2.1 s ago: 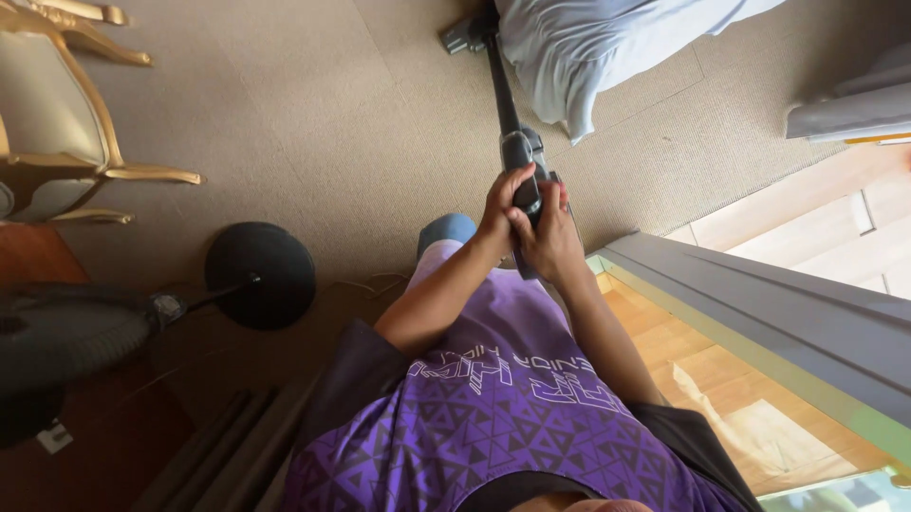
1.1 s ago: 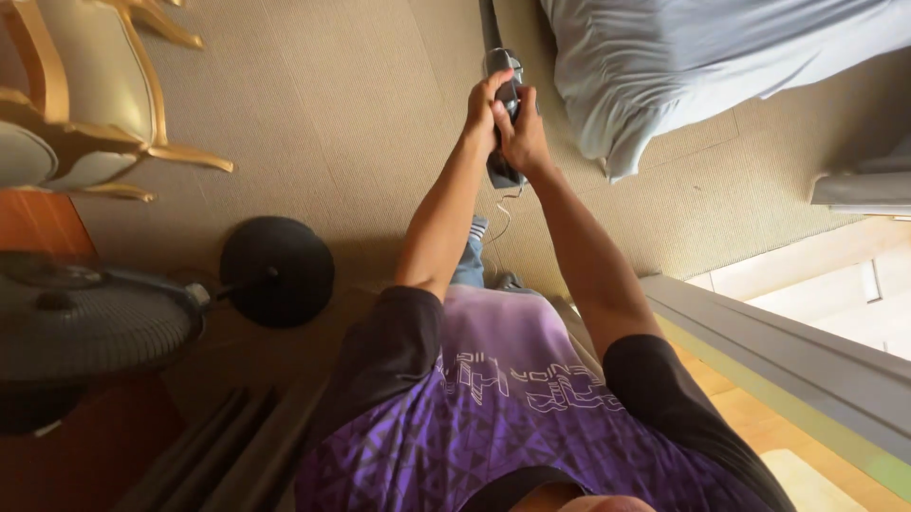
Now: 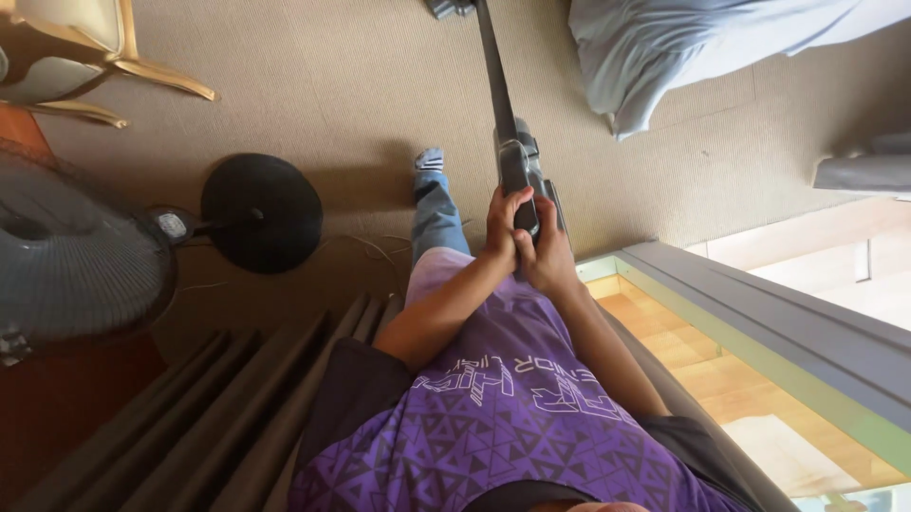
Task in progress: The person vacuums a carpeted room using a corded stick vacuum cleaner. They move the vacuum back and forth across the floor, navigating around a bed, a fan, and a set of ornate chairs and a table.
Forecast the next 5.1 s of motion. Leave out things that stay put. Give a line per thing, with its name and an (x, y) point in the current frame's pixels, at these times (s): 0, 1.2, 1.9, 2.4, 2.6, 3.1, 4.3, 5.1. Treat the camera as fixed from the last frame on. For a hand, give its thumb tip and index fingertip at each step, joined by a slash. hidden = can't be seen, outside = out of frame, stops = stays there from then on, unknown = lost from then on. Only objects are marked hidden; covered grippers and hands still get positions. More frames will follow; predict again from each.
gray corded stick vacuum cleaner: (514, 148) (386, 82) (389, 103) outside outside outside (342, 132) outside
left hand: (531, 185)/(525, 184) (358, 132)/(378, 119) (389, 130)/(387, 110) outside outside outside (351, 157)/(339, 141) outside
right hand: (512, 227)/(529, 199) (357, 171)/(389, 135) (377, 180)/(404, 159) outside outside outside (331, 199)/(352, 178) outside

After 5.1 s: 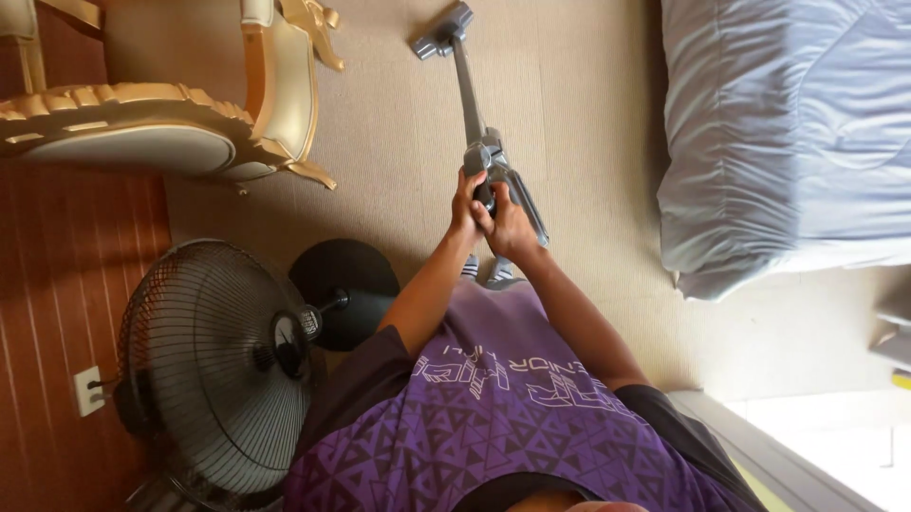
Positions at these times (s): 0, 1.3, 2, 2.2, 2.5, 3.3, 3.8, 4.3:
gray corded stick vacuum cleaner: (483, 152) outside (592, 144) (592, 145) (586, 64) outside (704, 76) (721, 100)
left hand: (489, 169)/(478, 157) outside (603, 174)/(582, 148) (603, 174)/(584, 142) (587, 91)/(571, 70) outside (718, 95)/(700, 76) (733, 133)/(697, 106)
right hand: (471, 205)/(488, 194) (380, 3)/outside (563, 183)/(583, 186) (564, 187)/(583, 186) (553, 96)/(571, 103) outside (681, 111)/(691, 118) (702, 132)/(703, 138)

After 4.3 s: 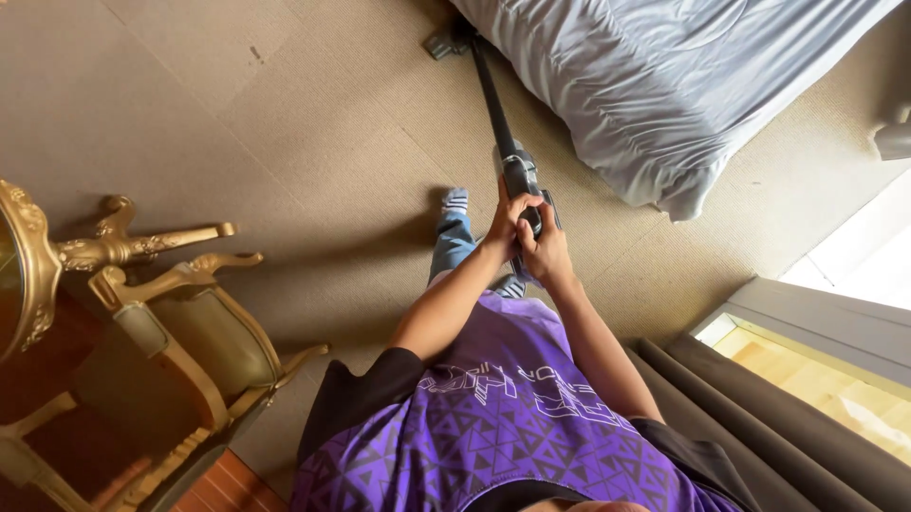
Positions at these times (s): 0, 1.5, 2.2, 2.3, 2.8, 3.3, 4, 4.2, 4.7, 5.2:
gray corded stick vacuum cleaner: (517, 166) (324, 9) outside outside outside outside outside outside outside outside
left hand: (546, 190)/(509, 166) (343, 19)/(330, 37) outside outside/(239, 1) outside outside outside outside outside outside/(173, 17)
right hand: (517, 219)/(529, 203) (328, 54)/(349, 46) outside (205, 5)/(238, 3) outside outside outside outside outside (196, 36)/(222, 32)

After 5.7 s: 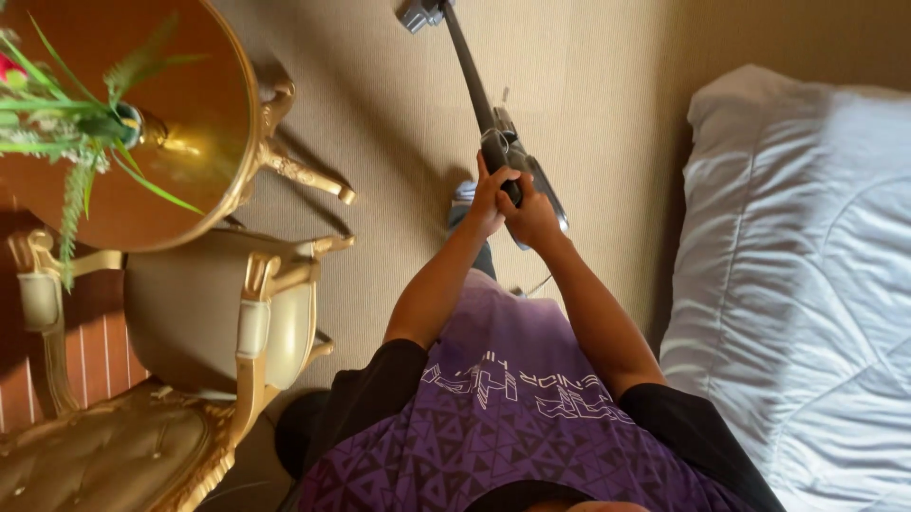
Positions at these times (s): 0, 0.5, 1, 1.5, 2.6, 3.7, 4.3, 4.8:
gray corded stick vacuum cleaner: (498, 142) outside (478, 30) outside outside (533, 33) (623, 23) (560, 24)
left hand: (521, 171)/(495, 146) (446, 4)/outside (479, 70)/(458, 54) outside outside (572, 34)/(569, 41) (662, 35)/(634, 48) (594, 41)/(570, 48)
right hand: (495, 194)/(511, 186) (417, 38)/(441, 40) (435, 90)/(471, 86) outside outside (579, 91)/(582, 71) (678, 88)/(665, 69) (611, 85)/(599, 66)

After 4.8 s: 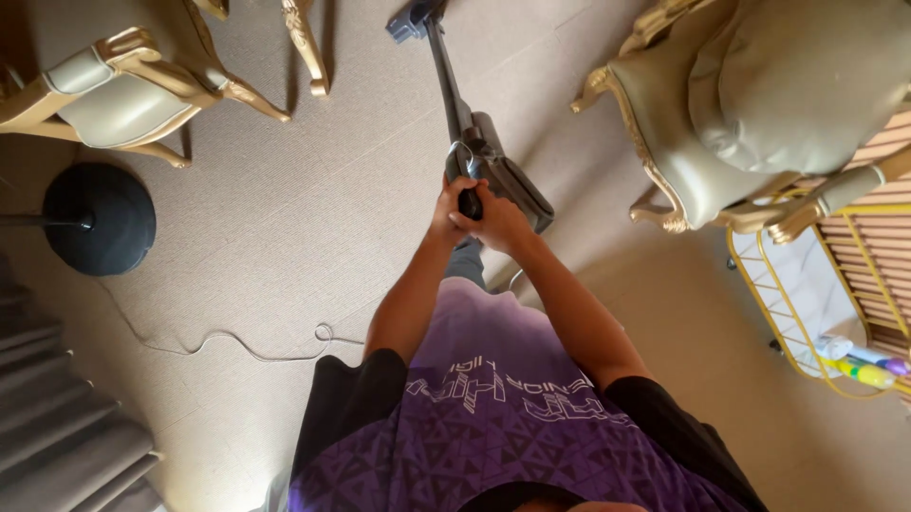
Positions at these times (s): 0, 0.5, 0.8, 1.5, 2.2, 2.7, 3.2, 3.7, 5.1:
gray corded stick vacuum cleaner: (471, 148) (464, 89) (500, 96) (613, 78) outside outside outside outside outside
left hand: (474, 183)/(465, 169) (469, 132)/(456, 113) (506, 135)/(491, 113) (625, 107)/(601, 94) (623, 10)/outside outside outside outside outside
right hand: (450, 218)/(474, 202) (446, 174)/(476, 161) (467, 169)/(500, 164) (586, 146)/(610, 130) (587, 49)/(602, 46) outside outside outside outside

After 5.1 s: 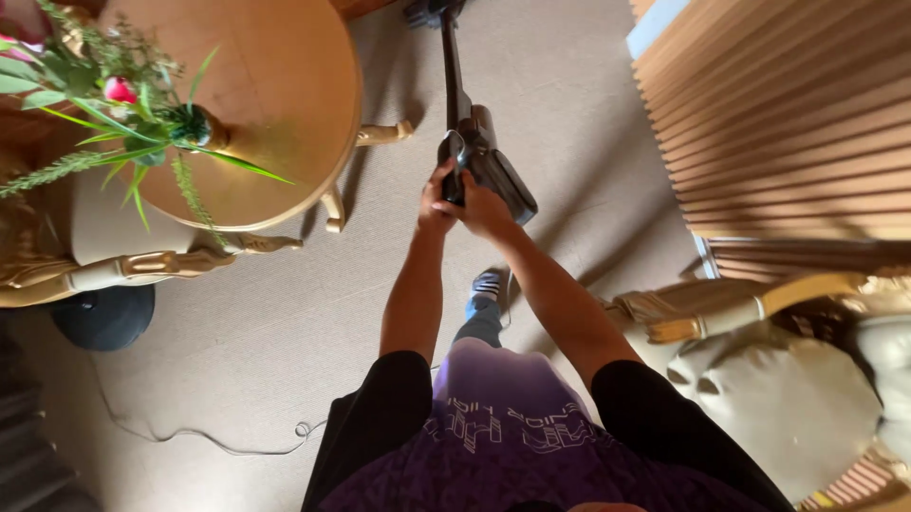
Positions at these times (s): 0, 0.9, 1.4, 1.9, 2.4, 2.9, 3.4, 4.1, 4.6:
gray corded stick vacuum cleaner: (464, 141) (623, 282) (607, 118) (616, 29) (650, 197) (691, 244) (720, 220) (680, 133) (659, 16)
left hand: (450, 163)/(455, 161) (631, 303)/(618, 288) (601, 125)/(578, 130) (618, 31)/(589, 41) (672, 230)/(645, 196) (698, 275)/(662, 243) (745, 261)/(714, 230) (693, 159)/(641, 141) (673, 40)/(638, 34)
right hand: (434, 206)/(461, 176) (597, 330)/(618, 311) (578, 166)/(598, 157) (592, 73)/(608, 72) (625, 245)/(640, 240) (677, 303)/(683, 292) (709, 295)/(711, 281) (671, 181)/(683, 175) (651, 53)/(662, 56)

